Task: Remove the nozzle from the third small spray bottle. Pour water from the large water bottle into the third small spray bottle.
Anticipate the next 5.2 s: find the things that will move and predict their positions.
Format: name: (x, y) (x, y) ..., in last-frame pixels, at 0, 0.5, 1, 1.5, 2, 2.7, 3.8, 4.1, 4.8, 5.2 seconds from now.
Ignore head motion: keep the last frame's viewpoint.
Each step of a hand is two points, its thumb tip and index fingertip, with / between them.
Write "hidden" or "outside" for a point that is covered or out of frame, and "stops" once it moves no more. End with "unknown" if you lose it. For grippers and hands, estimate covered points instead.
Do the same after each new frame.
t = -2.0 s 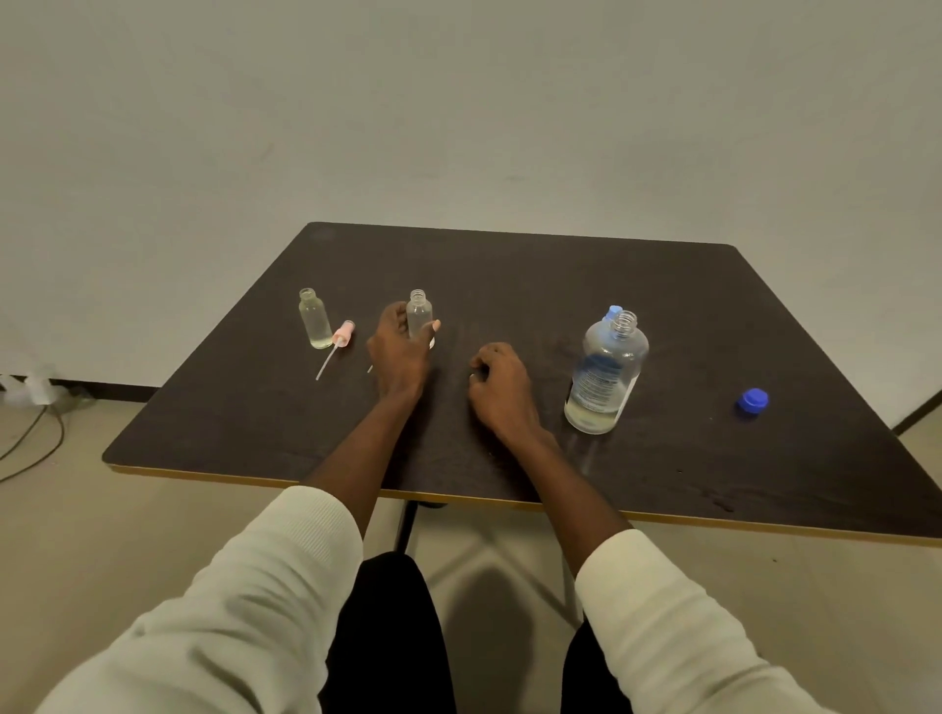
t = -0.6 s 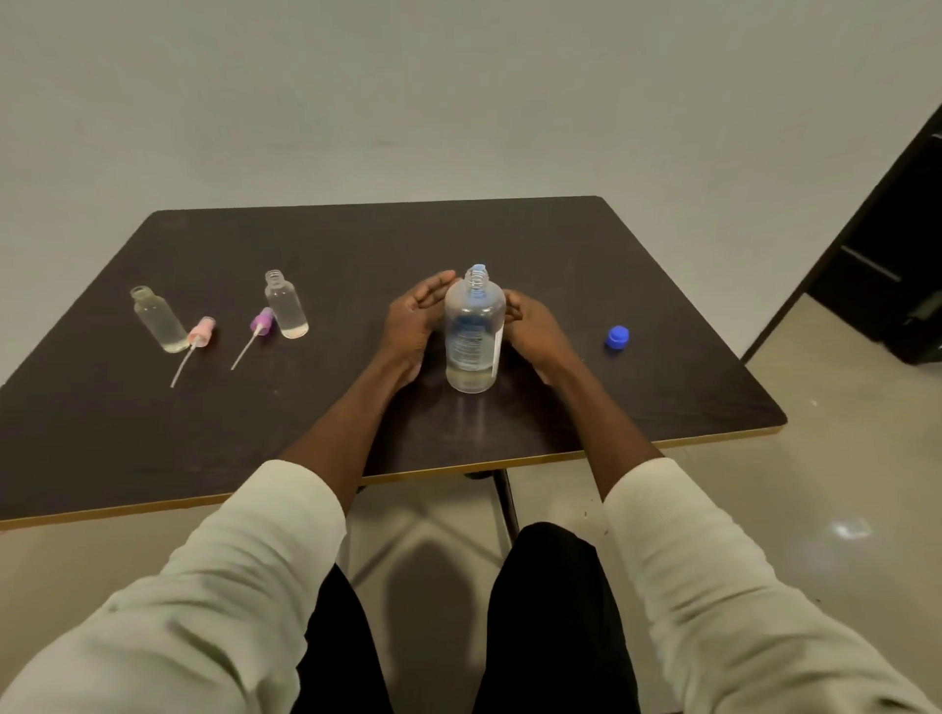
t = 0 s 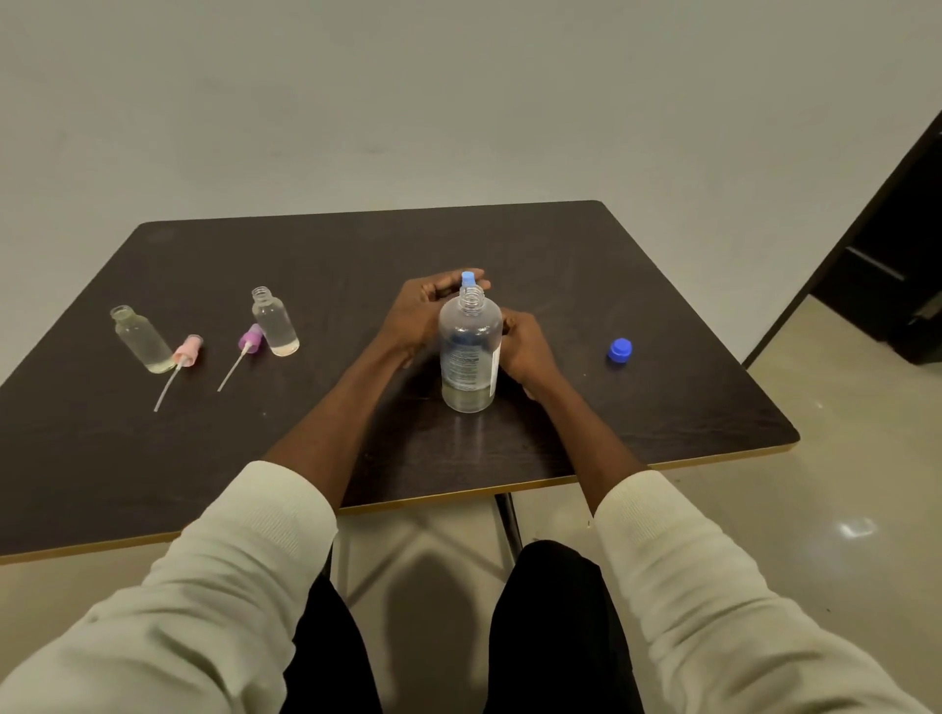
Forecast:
large clear water bottle: (469, 353) (469, 353) (469, 353) (469, 353) (469, 353) (469, 353) (469, 353) (469, 353) (468, 343) (465, 317)
small yellow spray bottle: (469, 318) (467, 247) (419, 222) (362, 294) (358, 340) (371, 366) (375, 362) (380, 362) (392, 365) (399, 359)
light blue spray nozzle: (468, 281) (458, 187) (419, 127) (345, 213) (352, 281) (293, 257) (312, 349) stops
left hand: (476, 303)/(476, 281) (460, 192)/(467, 178) (435, 141)/(429, 123) (381, 222)/(381, 207) (356, 301)/(364, 278) (303, 247)/(287, 264) (325, 347)/(308, 341) (358, 353)/(348, 338) (405, 372)/(383, 345) (413, 366)/(392, 338)
right hand: (471, 337)/(466, 328) (456, 250)/(453, 244) (404, 226)/(413, 215) (337, 306)/(356, 286) (335, 351)/(345, 334) (350, 382)/(363, 376) (364, 379)/(372, 369) (374, 375)/(375, 375) (421, 351)/(496, 310) (427, 337)/(470, 288)

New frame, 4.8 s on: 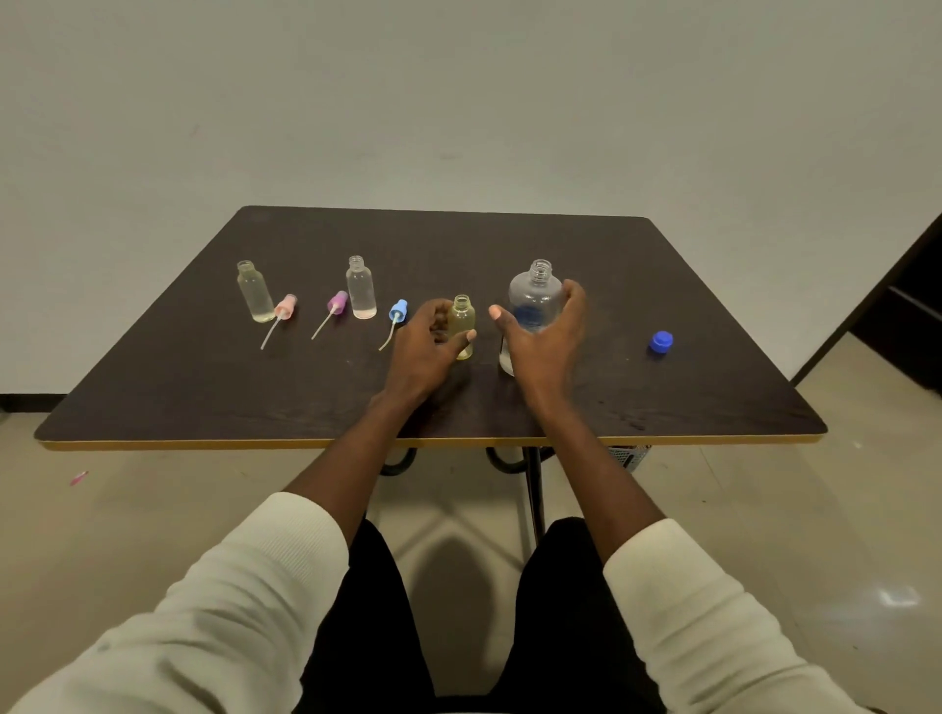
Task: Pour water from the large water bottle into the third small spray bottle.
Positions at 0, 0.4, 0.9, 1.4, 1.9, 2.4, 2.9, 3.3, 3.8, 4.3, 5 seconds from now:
large clear water bottle: (533, 309) (531, 289) (536, 297) (531, 292) (533, 289) (536, 286) (536, 283) (537, 279) (535, 274) stops
right hand: (495, 309)/(559, 283) (498, 301)/(538, 265) (507, 318)/(515, 264) (501, 314)/(500, 266) (505, 312)/(500, 260) (507, 315)/(499, 261) (510, 313)/(500, 261) (513, 309)/(498, 261) (513, 307)/(495, 258) stops

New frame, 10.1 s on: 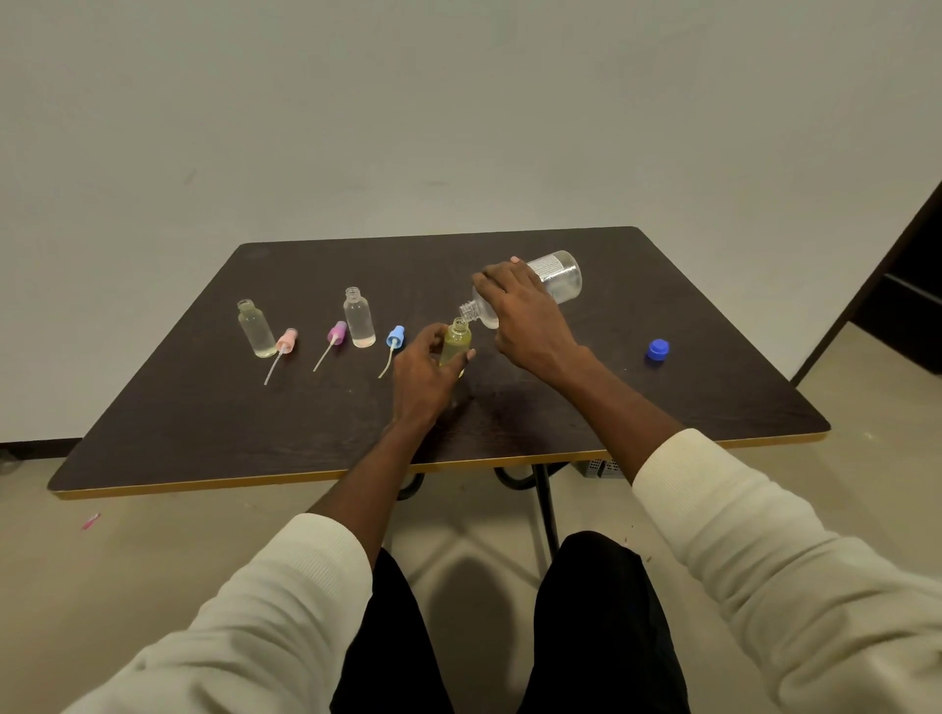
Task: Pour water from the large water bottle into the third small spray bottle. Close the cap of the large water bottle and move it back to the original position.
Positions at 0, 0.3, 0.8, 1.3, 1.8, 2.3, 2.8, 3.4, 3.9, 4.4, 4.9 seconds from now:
large clear water bottle: (524, 289) (524, 288) (523, 288) (521, 288) (519, 290) (518, 293) (512, 309) (518, 320) (520, 318) (521, 316) (542, 308)
blue bottle cap: (656, 349) (656, 349) (656, 349) (656, 349) (656, 349) (656, 349) (656, 349) (656, 349) (656, 349) (656, 349) (612, 300)
left hand: (471, 351)/(455, 333) (471, 351)/(455, 334) (472, 351)/(457, 334) (471, 350)/(453, 335) (469, 350)/(451, 335) (469, 349)/(454, 336) (466, 347)/(446, 333) (458, 342)/(441, 326) (459, 337)/(416, 308) (547, 345)/(491, 302) (565, 322)/(522, 290)
right hand: (506, 325)/(480, 282) (504, 327)/(480, 282) (504, 327)/(480, 283) (500, 327)/(477, 283) (496, 330)/(477, 283) (495, 329)/(476, 282) (486, 327)/(490, 277) (497, 320)/(527, 285) (501, 323)/(529, 287) (557, 320)/(590, 296) (638, 350)/(632, 346)

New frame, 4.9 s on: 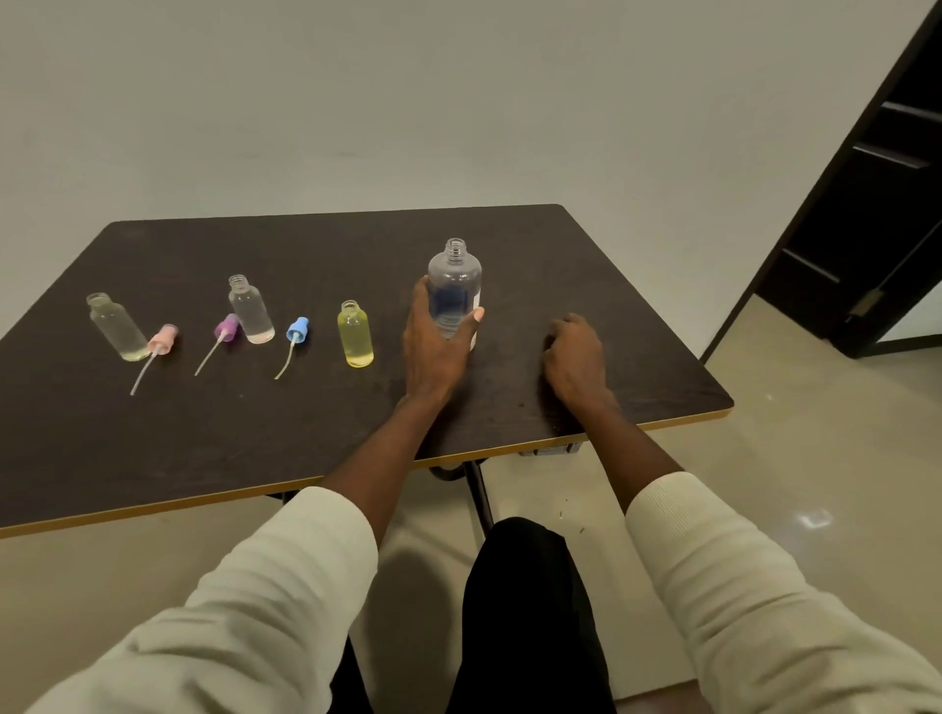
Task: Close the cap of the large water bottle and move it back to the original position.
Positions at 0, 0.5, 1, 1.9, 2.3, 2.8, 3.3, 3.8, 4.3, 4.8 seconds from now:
blue bottle cap: (523, 287) (463, 226) (453, 242) stops
right hand: (558, 336)/(552, 332) (474, 239)/(459, 215) (466, 250)/(449, 227) (450, 252)/(456, 230) (472, 245)/(453, 229) (451, 247)/(451, 213) (441, 254)/(464, 236) (449, 252)/(457, 233) (466, 253)/(457, 229) (453, 245)/(459, 234)

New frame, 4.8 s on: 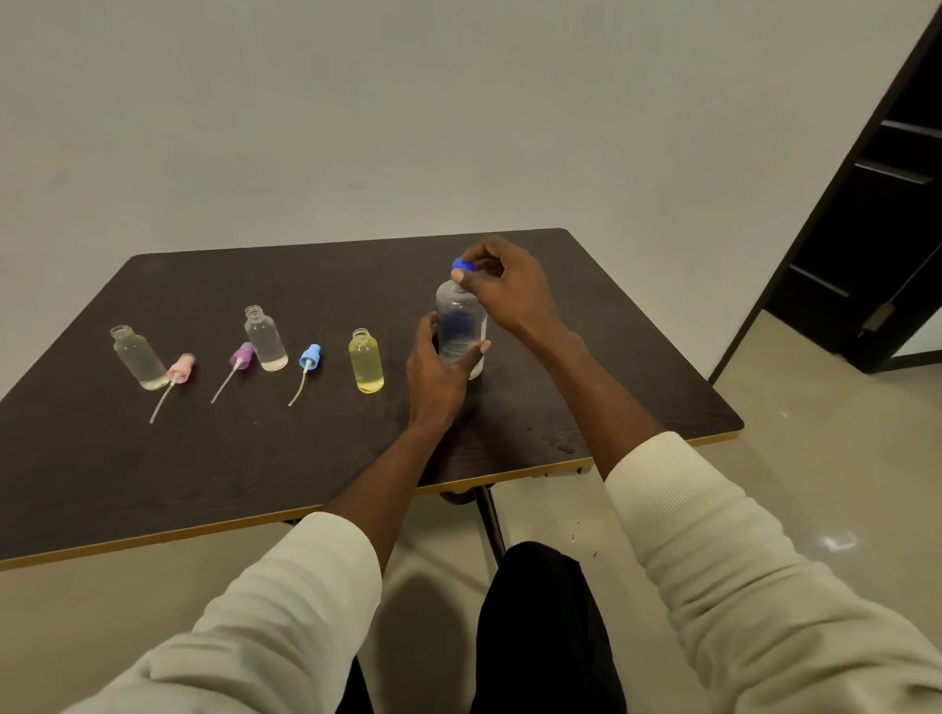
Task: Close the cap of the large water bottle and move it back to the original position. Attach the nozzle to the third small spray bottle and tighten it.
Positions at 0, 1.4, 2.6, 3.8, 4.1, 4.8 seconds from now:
large clear water bottle: (461, 321) (463, 321) (551, 205) stops
blue bottle cap: (462, 268) (463, 267) (558, 166) stops
purple spray nozzle: (241, 356) (241, 356) (241, 356) (241, 356) (241, 356) (219, 358)
left hand: (487, 340)/(443, 313) (432, 350)/(426, 332) (523, 276)/(507, 267) (450, 322)/(452, 318) (294, 359)/(300, 358) (250, 381)/(255, 374)
right hand: (460, 274)/(466, 263) (452, 365)/(469, 331) (538, 232)/(555, 222) (488, 327)/(488, 319) (359, 376)/(349, 376) (291, 367)/(294, 379)

